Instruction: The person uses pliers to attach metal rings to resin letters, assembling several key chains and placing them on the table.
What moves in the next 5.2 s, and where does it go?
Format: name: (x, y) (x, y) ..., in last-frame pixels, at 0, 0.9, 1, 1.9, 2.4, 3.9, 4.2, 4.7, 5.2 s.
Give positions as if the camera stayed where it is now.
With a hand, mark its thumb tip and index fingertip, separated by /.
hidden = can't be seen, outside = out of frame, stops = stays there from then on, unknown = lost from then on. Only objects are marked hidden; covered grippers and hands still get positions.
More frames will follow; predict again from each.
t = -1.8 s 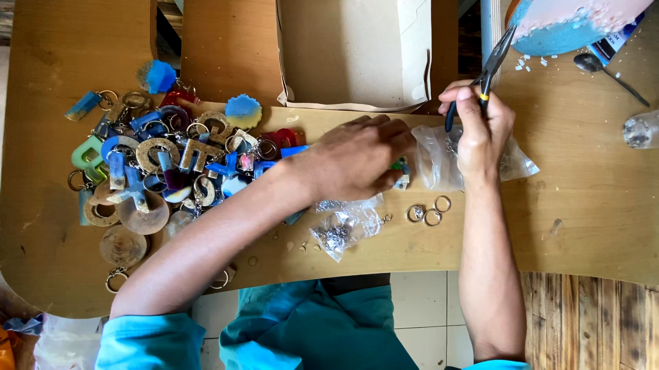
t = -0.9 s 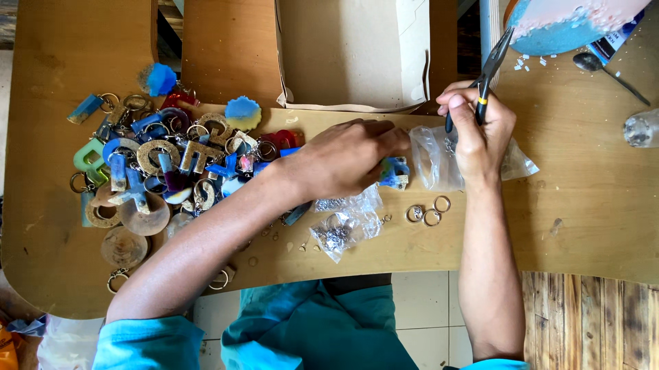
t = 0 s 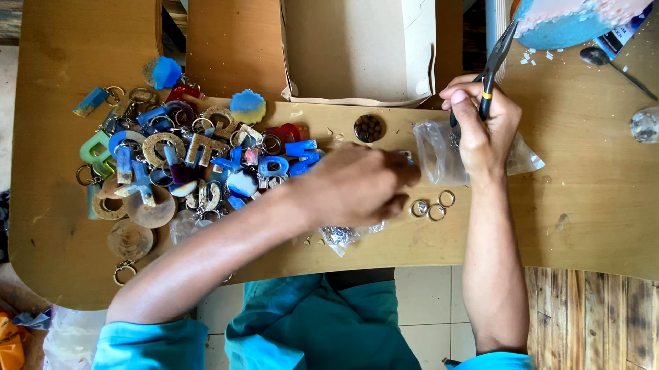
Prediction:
needle-nose pliers with black and yellow handles: (488, 74) (487, 73) (484, 74) (491, 74) (490, 72) (427, 98) (439, 95) stops
metal key ring with chain: (420, 208) hidden hidden hidden hidden (388, 138) (390, 127) (391, 130) (387, 132)
left hand: (400, 197)/(411, 186) (391, 197)/(400, 207) (397, 206)/(404, 217) (414, 199)/(422, 199) (415, 200)/(431, 200) (354, 175)/(357, 160) (367, 199)/(382, 200) (369, 198)/(381, 198) (371, 200)/(380, 204)
right hand: (457, 91)/(445, 99) (456, 93)/(444, 98) (454, 92)/(442, 98) (460, 91)/(448, 94) (460, 92)/(448, 94) (396, 141)/(396, 137) (403, 129)/(406, 127) stops

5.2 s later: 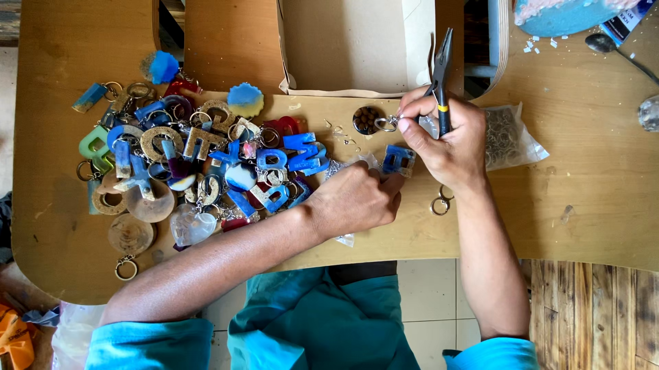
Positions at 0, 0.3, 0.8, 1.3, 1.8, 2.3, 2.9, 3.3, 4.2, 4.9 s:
needle-nose pliers with black and yellow handles: (439, 84) (438, 86) (421, 92) (426, 98) (415, 130) (408, 127) (437, 89) (426, 89) (442, 103) (412, 119)
dark green resin letter: hidden hidden hidden hidden (350, 148) (349, 149) (348, 151) (347, 152) (345, 152) (333, 133)
metal key ring with chain: (385, 123) (384, 126) (383, 131) (379, 129) hidden hidden (386, 127) (388, 130) (387, 128) (369, 121)
left hand: (371, 193)/(380, 197) (378, 192)/(388, 190) (378, 134)/(379, 128) (377, 133)/(373, 126) (370, 132)/(368, 129) (373, 137)/(371, 132) (373, 127)/(374, 121) (376, 133)/(378, 130) (379, 134)/(379, 130) (367, 124)/(365, 120)
right hand: (400, 120)/(403, 117) (401, 122)/(403, 120) (390, 127)/(393, 123) (384, 127)/(388, 122) (377, 133)/(380, 131) (379, 132)/(384, 134) (394, 131)/(397, 126) (394, 131)/(393, 129) (393, 127)/(394, 123) (390, 123)/(385, 118)

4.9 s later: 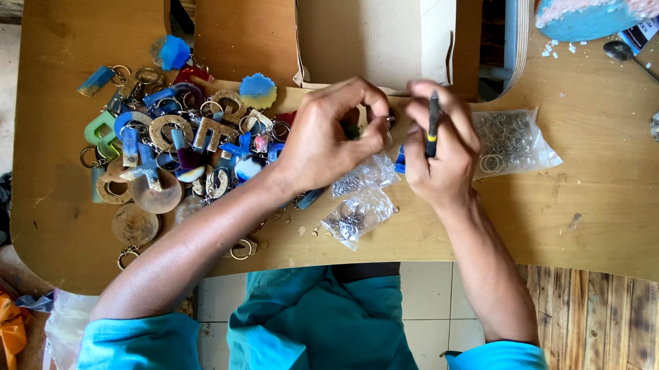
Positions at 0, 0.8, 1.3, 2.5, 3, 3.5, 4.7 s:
needle-nose pliers with black and yellow handles: (433, 119) (402, 121) (405, 124) (405, 127) (406, 125) (408, 120) (405, 126)
dark green resin letter: (351, 129) (335, 118) (335, 118) (354, 111) (356, 112) (368, 108) (364, 120)
metal key ring with chain: (389, 119) (377, 112) (379, 111) (377, 123) (381, 120) (386, 109) (386, 124)
left hand: (388, 122)/(385, 117) (360, 118)/(361, 115) (364, 118)/(364, 117) (344, 125)/(363, 88) (348, 125)/(370, 101) (374, 111)/(375, 104) (375, 119)/(377, 119)
right hand: (410, 121)/(405, 117) (421, 127)/(414, 126) (422, 124)/(413, 139) (423, 129)/(406, 142) (422, 129)/(405, 140) (423, 128)/(407, 136) (417, 131)/(400, 110)

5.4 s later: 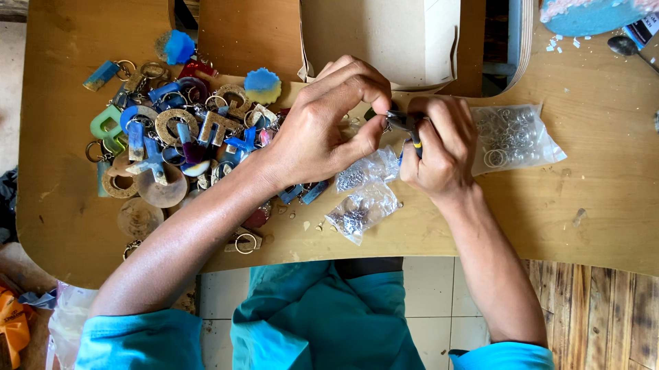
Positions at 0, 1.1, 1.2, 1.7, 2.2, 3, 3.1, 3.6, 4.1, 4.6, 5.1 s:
needle-nose pliers with black and yellow handles: (408, 123) (423, 117) (427, 114) (431, 107) (433, 105) (546, 64) (554, 61) (555, 62) (545, 62) stops
dark green resin letter: (370, 114) hidden hidden hidden hidden (236, 126) stops
metal key ring with chain: (388, 122) hidden hidden hidden hidden (242, 118) stops
blue resin letter: (402, 156) (402, 156) (402, 156) (402, 156) (402, 156) (402, 156) (402, 156) (416, 157) (430, 157) (412, 136) hidden
left hand: (384, 114)/(383, 111) (357, 135)/(363, 131) (342, 141)/(341, 135) (255, 122)/(242, 112) (226, 110)/(228, 98) (377, 135)/(380, 127) (402, 148)/(402, 132) (414, 168)/(425, 142) (412, 173)/(460, 152) (408, 162)/(438, 140) (400, 159)/(433, 152)
right hand: (420, 127)/(412, 125) (428, 126)/(406, 100) (432, 126)/(409, 100) (431, 121)/(405, 100) (432, 118)/(408, 100) (514, 74)/(498, 57) (520, 70)/(505, 53) (524, 69)/(508, 52) (513, 72)/(499, 54) stops

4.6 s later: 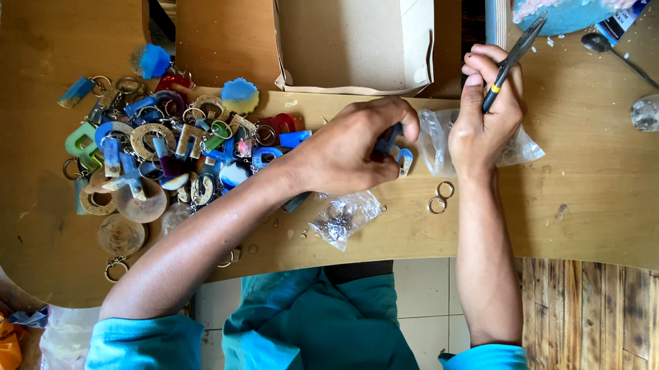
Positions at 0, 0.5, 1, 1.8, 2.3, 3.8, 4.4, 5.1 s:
needle-nose pliers with black and yellow handles: (508, 64) (511, 63) (517, 64) (566, 68) (554, 63) (546, 61) stops
clear plastic bag of key rings: (473, 142) (473, 142) (473, 142) (490, 138) (492, 132) (478, 132) (474, 134) (473, 133)
left hand: (384, 167)/(412, 144) (379, 164)/(410, 155) (421, 203)/(427, 202) (434, 145)/(419, 147) (437, 135)/(470, 114) (457, 131)/(462, 140) (445, 124)/(454, 129) (441, 123)/(451, 131)
right hand: (477, 75)/(464, 60) (480, 74)/(466, 59) (487, 74)/(473, 56) (539, 85)/(537, 66) (526, 84)/(523, 66) (520, 82)/(516, 65) stops

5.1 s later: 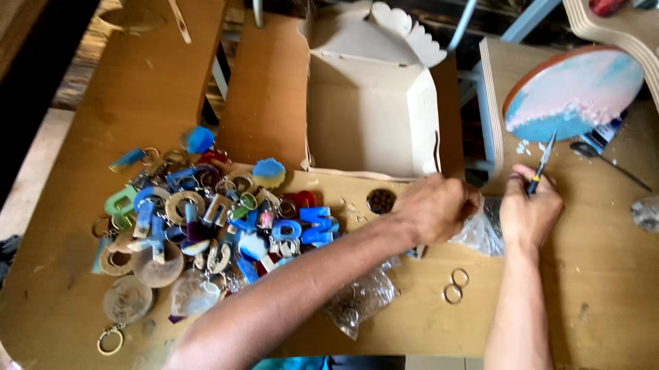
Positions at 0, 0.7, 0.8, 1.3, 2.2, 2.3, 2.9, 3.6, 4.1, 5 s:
needle-nose pliers with black and yellow handles: (542, 168) (547, 168) (553, 165) (550, 163) (461, 213) (460, 212) (455, 206) (455, 193) (446, 194) (437, 203)
blue resin letter: hidden hidden hidden hidden (372, 199) (372, 199) (374, 208) (379, 210) (379, 213) (368, 209)
metal key ring with chain: hidden hidden (470, 226) (466, 222) (401, 213) (399, 214) (406, 213) (404, 209) (400, 208) hidden
left hand: (453, 212)/(463, 221) (457, 217)/(483, 214) (469, 212)/(484, 217) (470, 215)/(475, 219) (410, 205)/(413, 204) (411, 205)/(413, 205) (405, 211)/(403, 205) (403, 208)/(400, 205) (399, 207)/(395, 204) (396, 211)/(393, 205)
right hand: (519, 181)/(515, 166) (525, 178)/(519, 176) (522, 183)/(518, 167) (525, 177)/(520, 159) (414, 218)/(420, 206) (412, 215)/(418, 207) (412, 211)/(416, 210) (410, 208)/(412, 205) (403, 210)/(408, 208) (399, 209)/(400, 204)

